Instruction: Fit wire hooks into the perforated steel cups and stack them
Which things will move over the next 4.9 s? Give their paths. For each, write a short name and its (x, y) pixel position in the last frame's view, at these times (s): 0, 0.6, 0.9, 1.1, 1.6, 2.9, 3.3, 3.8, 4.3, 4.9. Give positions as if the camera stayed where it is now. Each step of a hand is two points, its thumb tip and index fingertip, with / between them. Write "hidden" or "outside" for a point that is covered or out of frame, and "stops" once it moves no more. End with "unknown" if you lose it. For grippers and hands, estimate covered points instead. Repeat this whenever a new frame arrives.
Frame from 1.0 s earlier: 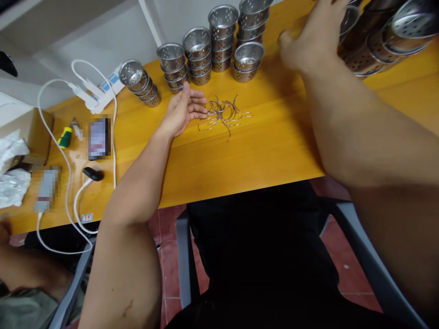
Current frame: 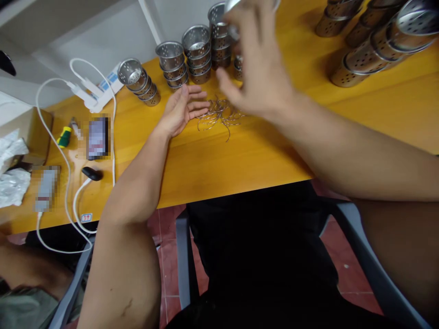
perforated steel cup: (237, 14) (196, 87) (199, 93) (205, 99) (200, 94) (195, 90) (199, 89) (250, 28) (252, 39) (249, 43)
perforated steel cup: hidden (189, 107) (193, 112) (196, 118) (196, 114) (188, 109) (190, 110) (185, 100) stops
left hand: (187, 70)/(200, 91) (179, 76)/(195, 94) (191, 94)/(196, 89) (200, 101)/(201, 93) (199, 98)/(197, 91) (182, 76)/(191, 87) (190, 81)/(192, 88) (156, 64)/(189, 86) (177, 67)/(193, 88) (168, 63)/(191, 87)
right hand: (208, 106)/(184, 49) (192, 121)/(181, 98) (193, 106)/(192, 96) (199, 106)/(200, 94) (191, 103)/(204, 99) (198, 111)/(210, 101) (195, 111)/(200, 108) (251, 52)/(245, 46) (253, 59)/(250, 54) (252, 61)/(249, 56)

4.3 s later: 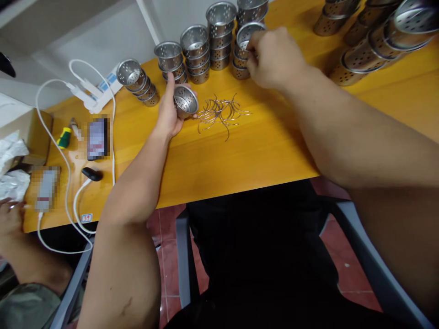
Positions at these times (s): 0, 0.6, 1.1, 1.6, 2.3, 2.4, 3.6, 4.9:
perforated steel cup: (248, 39) (246, 44) (276, 17) stops
perforated steel cup: (185, 101) (185, 102) (187, 101) (191, 106) hidden hidden (248, 31) (281, 1)
left hand: (175, 68)/(191, 88) (166, 64)/(189, 88) (163, 68)/(191, 95) (175, 69)/(190, 100) unknown
right hand: (251, 59)/(247, 54) (250, 61)/(247, 57) (207, 107)/(194, 103) (193, 126)/(194, 121) (196, 125)/(204, 115) (197, 124)/(203, 113) (250, 54)/(246, 41) (272, 51)/outside

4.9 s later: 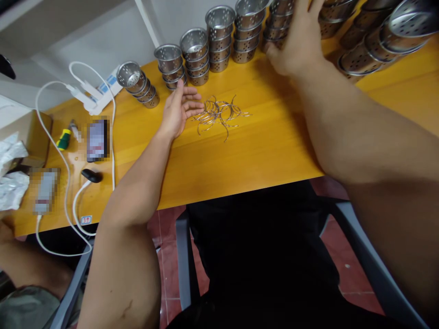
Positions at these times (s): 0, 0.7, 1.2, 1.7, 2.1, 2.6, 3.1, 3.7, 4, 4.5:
perforated steel cup: hidden (340, 1) (329, 5) (317, 10) (281, 26) (198, 71) (191, 92) (193, 102) (193, 101) (191, 97)
perforated steel cup: (335, 12) hidden hidden (330, 22) (302, 29) (295, 32) stops
perforated steel cup: (328, 29) hidden hidden (316, 41) (291, 53) (282, 56) stops
left hand: (175, 72)/(192, 92) (178, 71)/(192, 93) (183, 71)/(194, 95) (181, 73)/(194, 96) (182, 74)/(194, 96) (180, 71)/(193, 87) (170, 72)/(196, 90) (174, 78)/(201, 104) (172, 79)/(202, 101) (164, 73)/(194, 97)
right hand: (271, 53)/outside (294, 39)/outside unknown

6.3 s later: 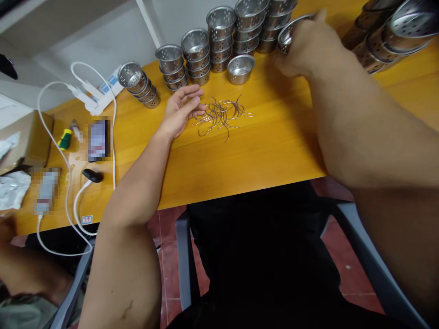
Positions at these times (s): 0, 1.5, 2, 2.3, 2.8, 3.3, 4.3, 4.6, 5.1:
perforated steel cup: (294, 34) (216, 75) (202, 98) (201, 98) (202, 96) (194, 87) (196, 92) (197, 90) (210, 85)
left hand: (198, 97)/(197, 90) (197, 90)/(199, 85) (202, 91)/(200, 92) (198, 96)/(201, 92) (192, 88)/(199, 89) (189, 84)/(191, 88) (195, 90)/(195, 91) (200, 97)/(193, 84) (200, 96)/(197, 85)
right hand: (275, 68)/(293, 35) (207, 87)/(237, 88) (195, 109)/(218, 105) (193, 109)/(215, 104) (210, 77)/(227, 89) (204, 113)/(211, 108) (236, 86)/(233, 90) (219, 92)/(212, 76) (214, 101)/(214, 102)

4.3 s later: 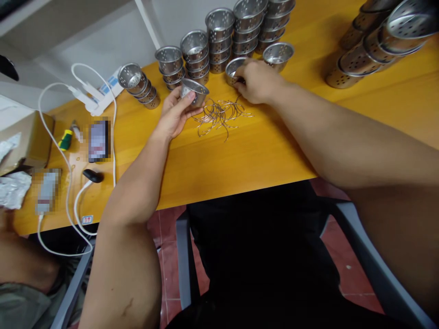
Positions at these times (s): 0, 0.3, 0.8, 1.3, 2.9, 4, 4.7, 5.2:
perforated steel cup: (194, 93) (194, 91) (207, 86) (240, 55) (238, 63) stops
perforated steel cup: (278, 56) (278, 56) (278, 56) (278, 56) hidden (194, 96) (200, 98) (198, 98)
left hand: (193, 91)/(193, 92) (198, 97)/(192, 85) (198, 97)/(195, 86) (195, 96)/(196, 92) (196, 95)/(200, 95) (187, 81)/(196, 91) (193, 85)/(196, 95) (195, 85)/(198, 96)
right hand: (234, 87)/(231, 91) (217, 92)/(210, 77) (212, 101)/(212, 103) (237, 73)/(236, 73) unknown

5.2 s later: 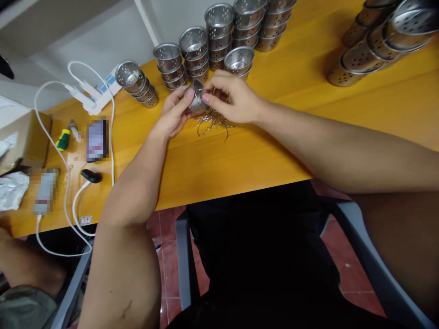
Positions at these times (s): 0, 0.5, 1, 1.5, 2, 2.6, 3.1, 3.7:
perforated steel cup: (197, 98) (197, 98) (197, 98) (196, 94) (191, 91) (187, 93) (194, 98) (241, 44)
left hand: (194, 84)/(197, 95) (200, 93)/(197, 90) (200, 94)/(197, 90) (192, 83)/(194, 91) (177, 68)/(194, 89) (161, 64)/(194, 86) (181, 71)/(193, 92) (186, 75)/(195, 92)
right hand: (192, 103)/(196, 95) (191, 101)/(218, 108) (192, 96)/(215, 107) (205, 93)/(214, 104) (207, 105)/(215, 98) (204, 103)/(216, 99) (206, 108)/(201, 107) (241, 62)/(236, 57)

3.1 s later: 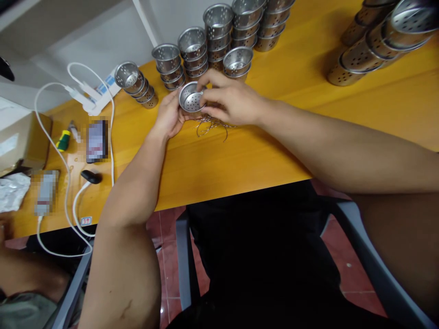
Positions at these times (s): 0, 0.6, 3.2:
perforated steel cup: (192, 99) (239, 44) (235, 45)
tall stack of perforated steel cups: (376, 48) (376, 48) (332, 42)
left hand: (179, 72)/(192, 92) (184, 76)/(194, 92) (190, 89)/(194, 94)
right hand: (205, 108)/(200, 108) (239, 62)/(234, 58) (316, 68)/(320, 49)

